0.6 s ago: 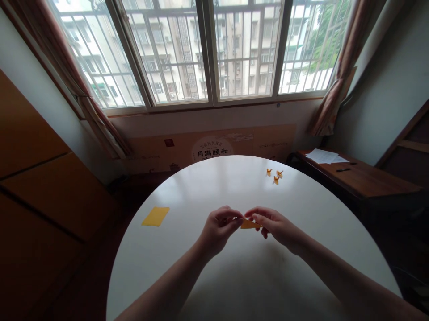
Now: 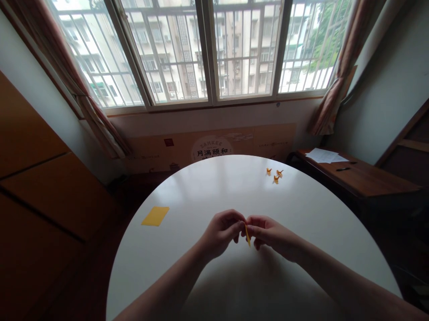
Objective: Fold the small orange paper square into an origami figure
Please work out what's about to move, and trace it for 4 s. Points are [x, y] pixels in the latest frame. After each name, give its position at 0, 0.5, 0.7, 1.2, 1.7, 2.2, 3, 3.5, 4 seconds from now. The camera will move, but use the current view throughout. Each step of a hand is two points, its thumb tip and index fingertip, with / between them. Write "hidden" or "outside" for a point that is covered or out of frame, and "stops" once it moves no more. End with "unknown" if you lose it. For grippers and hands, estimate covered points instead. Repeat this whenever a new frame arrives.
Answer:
folded orange origami paper: [247, 235] [243, 227] [242, 228] [248, 236] [240, 224] [242, 225] [250, 230] stops
left hand: [249, 223]/[246, 227] [245, 220]/[243, 227] [243, 222]/[243, 228] [247, 231]/[247, 234] [239, 217]/[236, 220] [243, 220]/[241, 224] [241, 231]/[242, 230] [247, 228]/[242, 231] [247, 227]/[245, 229]
right hand: [244, 228]/[245, 235] [244, 224]/[251, 231] [245, 226]/[247, 228] [249, 234]/[252, 236] [258, 230]/[260, 232] [247, 224]/[248, 227] stops

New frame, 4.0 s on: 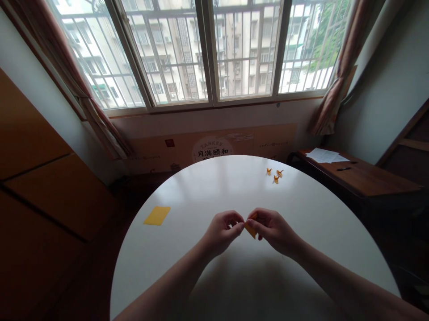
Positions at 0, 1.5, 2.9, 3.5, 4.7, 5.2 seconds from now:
right hand: [246, 221]/[248, 226] [245, 230]/[241, 227] [250, 221]/[250, 224] stops

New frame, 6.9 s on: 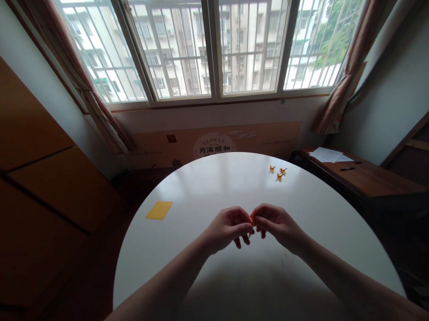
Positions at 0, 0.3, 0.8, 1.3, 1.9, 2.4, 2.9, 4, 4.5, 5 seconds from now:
folded orange origami paper: [252, 219] [251, 217] [252, 218] [251, 222] [249, 216] [249, 212] stops
left hand: [257, 226]/[250, 225] [255, 226]/[249, 222] [257, 227]/[249, 223] [252, 223]/[248, 222] [245, 218]/[244, 214] [245, 218]/[251, 218] [244, 214]/[247, 214] [245, 217]/[252, 216] [253, 227]/[254, 217] [251, 227]/[255, 219]
right hand: [253, 219]/[252, 221] [253, 219]/[252, 220] [252, 219]/[251, 221] [252, 222]/[251, 223] [253, 217]/[251, 218] [254, 214]/[252, 215] [255, 212]/[252, 210] [257, 212]/[253, 210] [255, 212]/[252, 213] [255, 208]/[251, 213]

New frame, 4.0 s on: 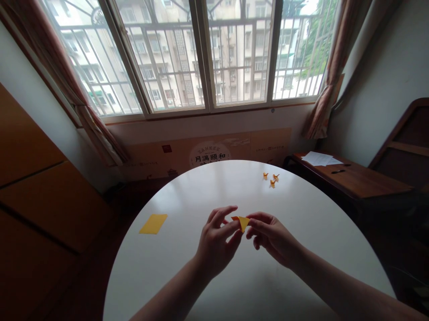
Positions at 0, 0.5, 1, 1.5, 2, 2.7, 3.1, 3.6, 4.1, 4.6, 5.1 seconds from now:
left hand: [239, 228]/[246, 226] [246, 238]/[247, 228] [245, 237]/[249, 229] [246, 232]/[251, 234] [237, 230]/[249, 231] [238, 230]/[235, 231] [239, 227]/[234, 227] [244, 228]/[238, 228] [243, 225]/[241, 226] [239, 227]/[237, 226] [240, 226]/[237, 230]
right hand: [249, 222]/[246, 220] [248, 222]/[246, 223] [248, 219]/[245, 223] [248, 220]/[246, 224] [247, 220]/[244, 223] [244, 224]/[243, 226] [241, 225]/[239, 228] [243, 227]/[241, 233] [243, 227]/[240, 232] [245, 224]/[243, 225] [243, 227]/[240, 227]

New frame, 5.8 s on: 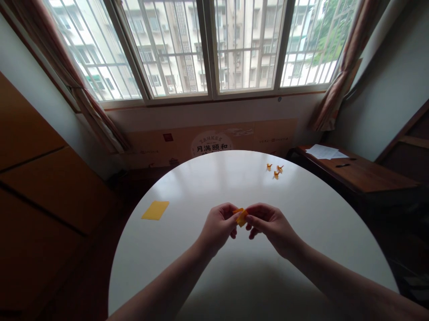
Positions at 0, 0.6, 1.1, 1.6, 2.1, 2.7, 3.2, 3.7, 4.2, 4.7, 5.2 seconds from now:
folded orange origami paper: [241, 217] [244, 210] [246, 209] [249, 213] [248, 217] [248, 214] [248, 216] stops
left hand: [247, 212]/[241, 219] [249, 216]/[247, 214] stops

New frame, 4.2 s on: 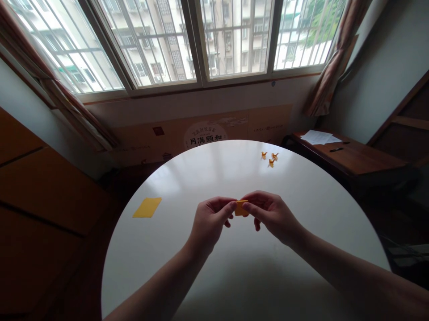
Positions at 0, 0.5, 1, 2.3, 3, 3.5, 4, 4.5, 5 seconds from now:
left hand: [240, 203]/[240, 203] [241, 205]/[242, 205] [242, 205]/[242, 205] [245, 207]/[244, 206] [242, 209]/[244, 209] [240, 209]/[243, 207] [239, 214]/[245, 212] [240, 208]/[241, 208] [239, 208]/[241, 203]

